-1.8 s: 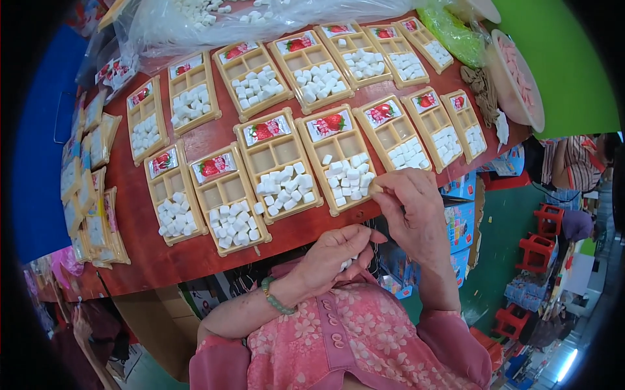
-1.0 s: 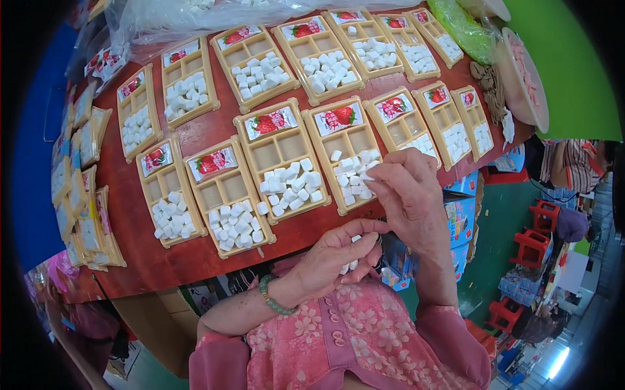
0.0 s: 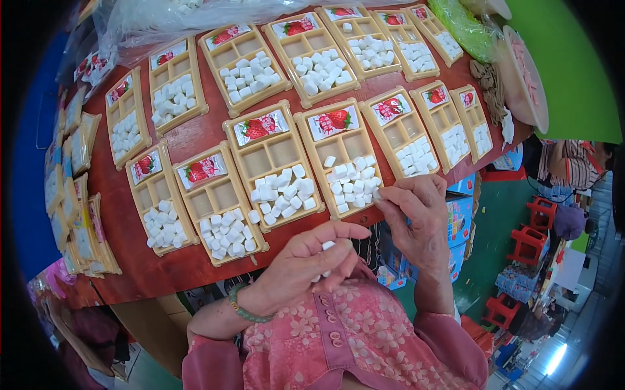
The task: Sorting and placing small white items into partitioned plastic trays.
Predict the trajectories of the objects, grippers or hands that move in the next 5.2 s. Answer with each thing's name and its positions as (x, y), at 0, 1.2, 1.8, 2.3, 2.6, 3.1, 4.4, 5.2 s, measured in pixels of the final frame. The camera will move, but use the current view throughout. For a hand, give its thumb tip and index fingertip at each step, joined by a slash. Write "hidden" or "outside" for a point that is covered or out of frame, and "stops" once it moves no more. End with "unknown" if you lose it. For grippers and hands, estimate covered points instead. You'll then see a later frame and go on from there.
left hand: (344, 243)/(367, 235) (327, 235)/(350, 227) (324, 242)/(350, 229) (331, 245)/(355, 234) stops
right hand: (381, 206)/(384, 194) (353, 242)/(360, 187) (351, 204)/(341, 181) (360, 194)/(360, 183) (361, 213)/(361, 203) (361, 214)/(360, 203) (358, 184)/(348, 169) (360, 207)/(343, 179)

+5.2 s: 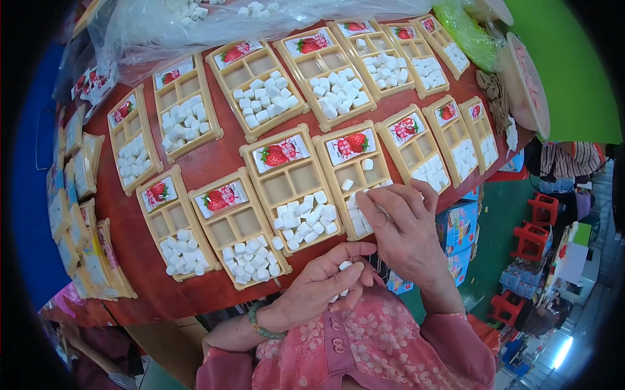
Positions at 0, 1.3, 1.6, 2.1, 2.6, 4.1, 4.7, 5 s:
small white marshmallow: (347, 184) (347, 188) (367, 189) hidden hidden hidden hidden hidden
small white marshmallow: (367, 165) (367, 165) (367, 165) (367, 165) (367, 165) (367, 165) (392, 174) hidden
left hand: (356, 265)/(375, 249) (360, 266)/(379, 251) (356, 263)/(378, 250) (348, 254)/(369, 253) stops
right hand: (377, 225)/(362, 200) (363, 193)/(354, 183) (376, 202)/(383, 194) (369, 250)/(372, 233) (369, 229)/(361, 210) (385, 201)/(379, 186) (401, 178)/(400, 170) (407, 196)/(408, 185)

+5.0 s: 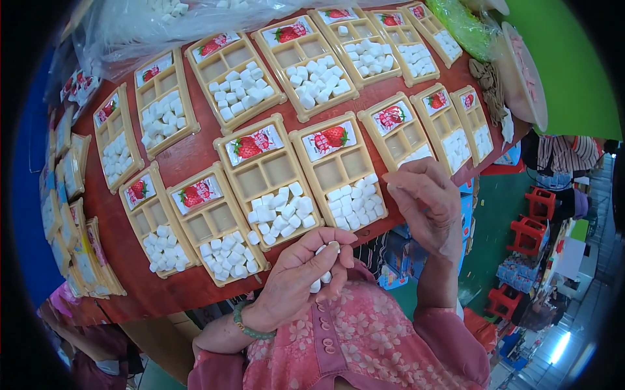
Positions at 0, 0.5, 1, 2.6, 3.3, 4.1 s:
right hand: (394, 189)/(394, 178) (380, 202)/(375, 188) (390, 197)/(391, 188) (385, 196)/(374, 182) (366, 195)/(367, 182) (371, 195)/(367, 183)

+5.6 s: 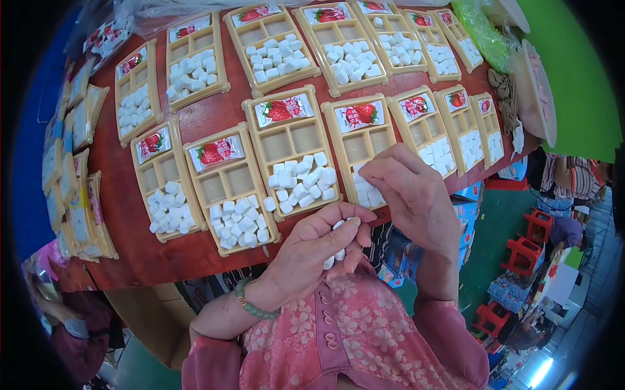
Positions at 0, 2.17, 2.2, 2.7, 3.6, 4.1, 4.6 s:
handful of white marshmallows: (335, 254) (296, 297) (293, 298) (223, 298) (341, 298) hidden hidden
left hand: (351, 220)/(372, 219) (305, 265)/(324, 264) (301, 267)/(320, 265) (224, 271)/(253, 271) (356, 307)/(353, 300) (356, 295)/(351, 289) (347, 290)/(346, 283)
right hand: (375, 179)/(372, 172) (362, 208)/(354, 197) (356, 201)/(349, 188) (314, 202)/(326, 182) (326, 195)/(334, 189) (335, 200)/(338, 189) (342, 189)/(337, 174)

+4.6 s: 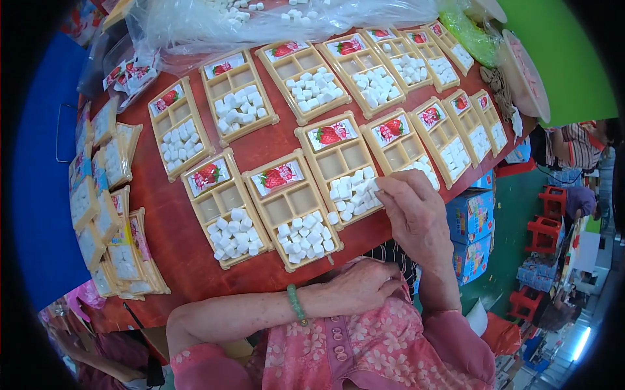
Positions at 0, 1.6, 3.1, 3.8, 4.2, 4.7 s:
small white marshmallow: (333, 217) (333, 217) (368, 195) hidden hidden hidden
left hand: (398, 285)/(395, 281) (400, 287)/(409, 268) (404, 276)/(399, 278) stops

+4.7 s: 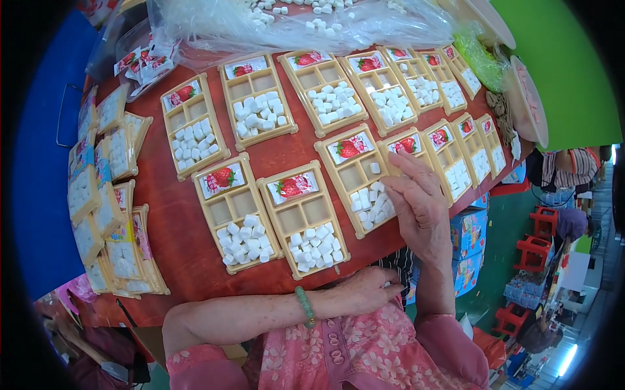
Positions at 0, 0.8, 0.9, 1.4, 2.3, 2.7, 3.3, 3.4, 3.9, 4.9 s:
left hand: (401, 289)/(396, 288) (402, 290)/(401, 288) (402, 290)/(403, 285) (402, 290)/(400, 289) (408, 271)/(405, 292) (408, 273)/(410, 291) (412, 281)/(406, 294) stops
right hand: (389, 193)/(387, 183) (364, 238)/(366, 190) (360, 246)/(365, 192) (369, 226)/(367, 196) (408, 241)/(416, 230) (399, 249)/(407, 235) (383, 205)/(384, 199) (384, 204)/(384, 198) (382, 199)/(380, 192) (380, 227)/(382, 188)

